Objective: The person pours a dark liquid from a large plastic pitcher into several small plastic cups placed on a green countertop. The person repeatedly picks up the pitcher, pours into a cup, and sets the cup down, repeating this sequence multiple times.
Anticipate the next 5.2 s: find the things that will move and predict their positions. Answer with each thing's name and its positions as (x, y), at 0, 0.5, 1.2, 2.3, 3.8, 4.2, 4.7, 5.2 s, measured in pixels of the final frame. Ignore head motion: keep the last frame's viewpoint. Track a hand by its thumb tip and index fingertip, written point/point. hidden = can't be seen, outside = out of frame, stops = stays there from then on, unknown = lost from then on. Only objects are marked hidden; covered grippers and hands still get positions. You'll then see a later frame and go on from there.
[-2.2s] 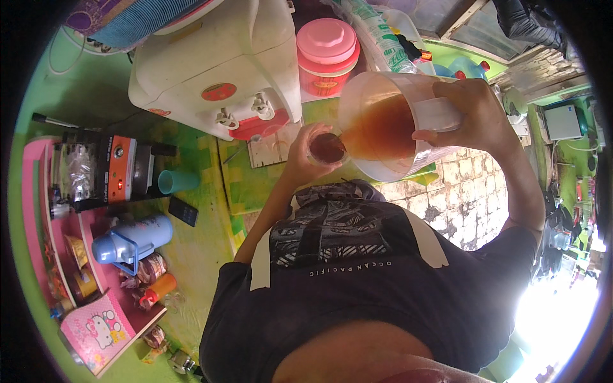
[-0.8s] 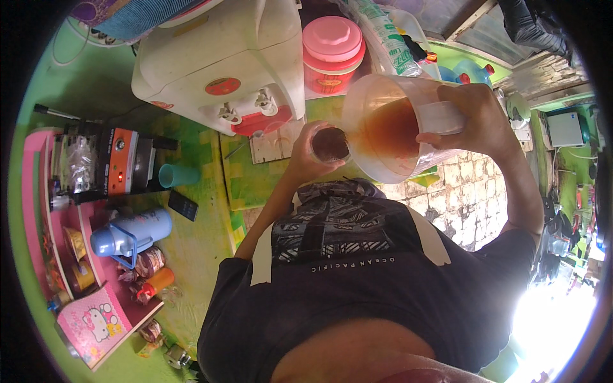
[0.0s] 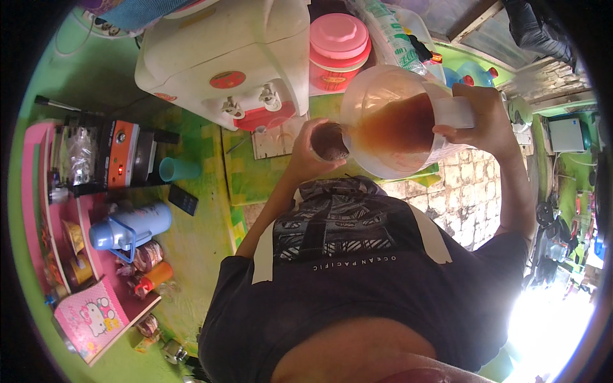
large translucent plastic pitcher: (397, 122) (399, 127) (400, 127) (369, 100) hidden (365, 100) stops
small clear plastic cup: (329, 142) (320, 143) (317, 145) (300, 152) (216, 294) (209, 284) stops
left hand: (342, 161)/(325, 119) (332, 163)/(314, 125) (325, 163)/(308, 127) (319, 169)/(292, 138) (232, 284)/(210, 286) (222, 275)/(204, 278) (245, 268)/(236, 274) (262, 234)/(252, 229)
right hand: (438, 131)/(453, 102) (437, 127)/(438, 124) (413, 147)/(414, 145) (380, 125)/(396, 122) (233, 288)/(209, 280) (223, 279)/(204, 273) (233, 258)/(224, 250) (274, 219)/(273, 212)

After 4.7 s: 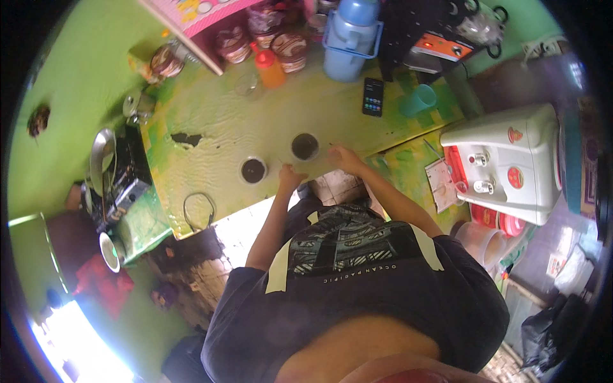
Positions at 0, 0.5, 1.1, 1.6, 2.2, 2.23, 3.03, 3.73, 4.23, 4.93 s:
large translucent plastic pitcher: (478, 245) (478, 245) (478, 245) (478, 243) (465, 242) (464, 242) (488, 265) (515, 284) (517, 283) (524, 284)
small clear plastic cup: (460, 188) (460, 188) (460, 188) (466, 198) (475, 218) (477, 219) (498, 230) (527, 268) (528, 274) (528, 277)
left hand: (307, 175)/(291, 164) (363, 190)/(359, 175) (416, 190)/(423, 167) (435, 195)/(447, 171) (437, 212)/(450, 196) (439, 214)/(451, 197) (455, 221)/(471, 198) (476, 253)/(500, 233) (476, 261)/(501, 240) (476, 263)/(498, 241)
right hand: (327, 163)/(329, 150) (382, 199)/(385, 194) (458, 247)/(463, 249) (465, 256)/(459, 252) (451, 260)/(444, 256) (449, 261)/(443, 258) (485, 283)/(487, 283) (526, 299)/(534, 300) (529, 303)/(543, 295) (533, 297)/(540, 302)

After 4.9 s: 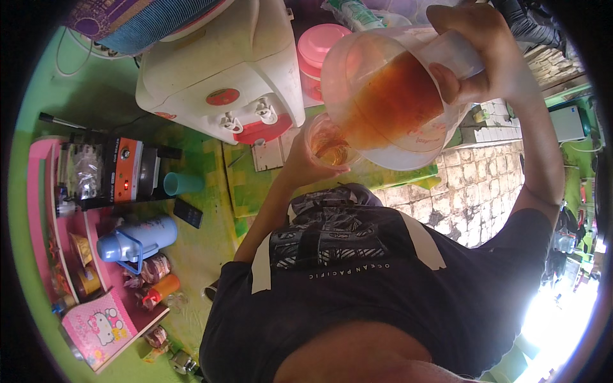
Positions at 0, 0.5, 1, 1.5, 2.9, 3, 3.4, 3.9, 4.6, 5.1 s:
large translucent plastic pitcher: (395, 98) (388, 99) (386, 99) (385, 97) (383, 101) (383, 100) (384, 99) (390, 102) (383, 118) (357, 124)
small clear plastic cup: (330, 143) (330, 145) (330, 146) (330, 146) (328, 147) (329, 146) (330, 146) (327, 147) (313, 148) (296, 146)
left hand: (348, 171)/(328, 114) (342, 172)/(330, 114) (346, 174)/(328, 117) (346, 174)/(329, 119) (343, 174)/(324, 119) (343, 173)/(324, 119) (344, 174)/(323, 119) (343, 173)/(318, 121) (330, 171)/(304, 124) (314, 164)/(286, 125)
right hand: (432, 78)/(458, 49) (429, 77)/(451, 45) (426, 77)/(453, 46) (422, 81)/(446, 45) (419, 86)/(442, 47) (422, 89)/(445, 49) (421, 89)/(449, 50) (456, 70)/(449, 31) (429, 111)/(428, 112) (384, 138)/(386, 138)

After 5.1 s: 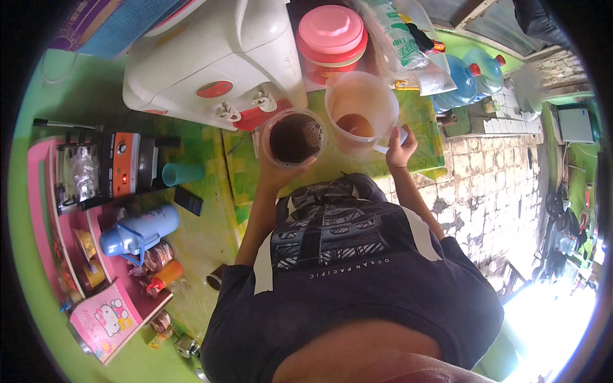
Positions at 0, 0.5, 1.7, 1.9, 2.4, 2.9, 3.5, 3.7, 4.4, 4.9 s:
large translucent plastic pitcher: (362, 113) (340, 104) (336, 99) stops
small clear plastic cup: (216, 278) (216, 278) (216, 278) (216, 278) (216, 278) (216, 278) (216, 279) (223, 269) (226, 266) (230, 271)
small clear plastic cup: (295, 139) (283, 148) (233, 193) (221, 210) (200, 273) (190, 308) (193, 275) (196, 268) (205, 253) (204, 256)
left hand: (314, 159)/(283, 117) (308, 164)/(278, 126) (274, 189)/(229, 168) (265, 200)/(219, 186) (234, 253)/(197, 248) (222, 285)/(186, 285) (222, 283)/(200, 287) (228, 273)/(205, 278) (229, 266)/(212, 274) (232, 270)/(215, 281)
right hand: (390, 128)/(393, 127) (347, 141)/(356, 137) (350, 175)/(355, 163) (323, 189)/(320, 177) (237, 255)/(204, 239) (217, 288)/(188, 279) (213, 260)/(194, 250) (214, 257)/(197, 245) (225, 248)/(205, 233) (238, 233)/(218, 229)

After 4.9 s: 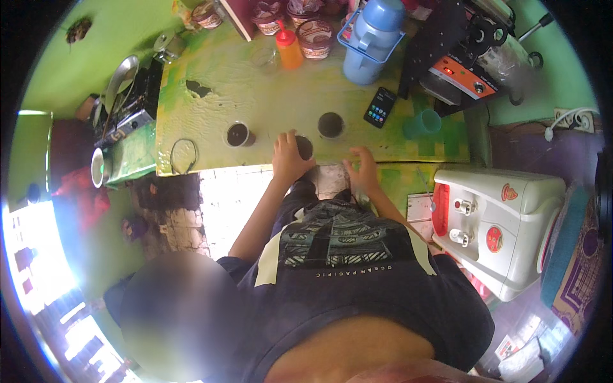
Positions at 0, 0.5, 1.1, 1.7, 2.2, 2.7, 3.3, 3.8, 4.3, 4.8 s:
small clear plastic cup: (302, 148) (330, 174) (347, 166) (441, 234) (448, 281) (448, 284) (443, 277) (443, 278) (444, 278) (447, 282)
left hand: (310, 160)/(294, 132) (338, 189)/(324, 149) (265, 141)/(233, 118) (256, 140)/(231, 121) stops
right hand: (344, 165)/(353, 145) (322, 190)/(322, 156) (334, 174)/(352, 147) (435, 226)/(455, 231) (450, 267)/(461, 281) (449, 273)/(458, 276) (455, 277)/(458, 278) (454, 281)/(457, 282) (456, 284)/(460, 286) (458, 289)/(463, 292)

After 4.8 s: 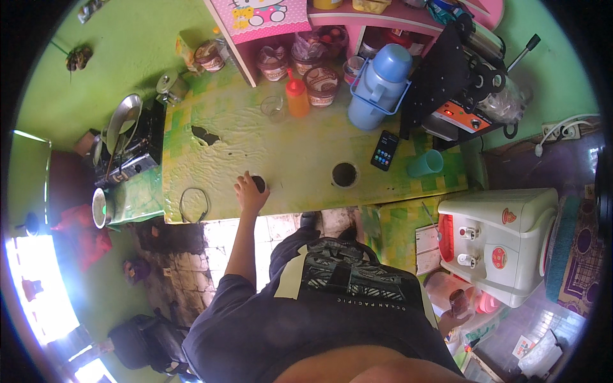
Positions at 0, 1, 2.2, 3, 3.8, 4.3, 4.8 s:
small clear plastic cup: (459, 302) (462, 301) (432, 277) (418, 257) (418, 257) (418, 257) hidden
small clear plastic cup: (257, 185) (257, 186) (287, 195) (332, 211) (400, 215) (450, 260) (463, 291)
left hand: (265, 189)/(246, 172) (266, 192)/(248, 173) (297, 202)/(280, 180) (336, 225)/(337, 186) (311, 192)/(297, 170) (345, 191)/(335, 157) (347, 191)/(334, 158)
right hand: (470, 306)/(475, 307) (474, 308)/(475, 296) (415, 262)/(422, 266) (321, 227)/(324, 192) (385, 218)/(407, 202) (443, 254)/(462, 255) (462, 283)/(475, 284)

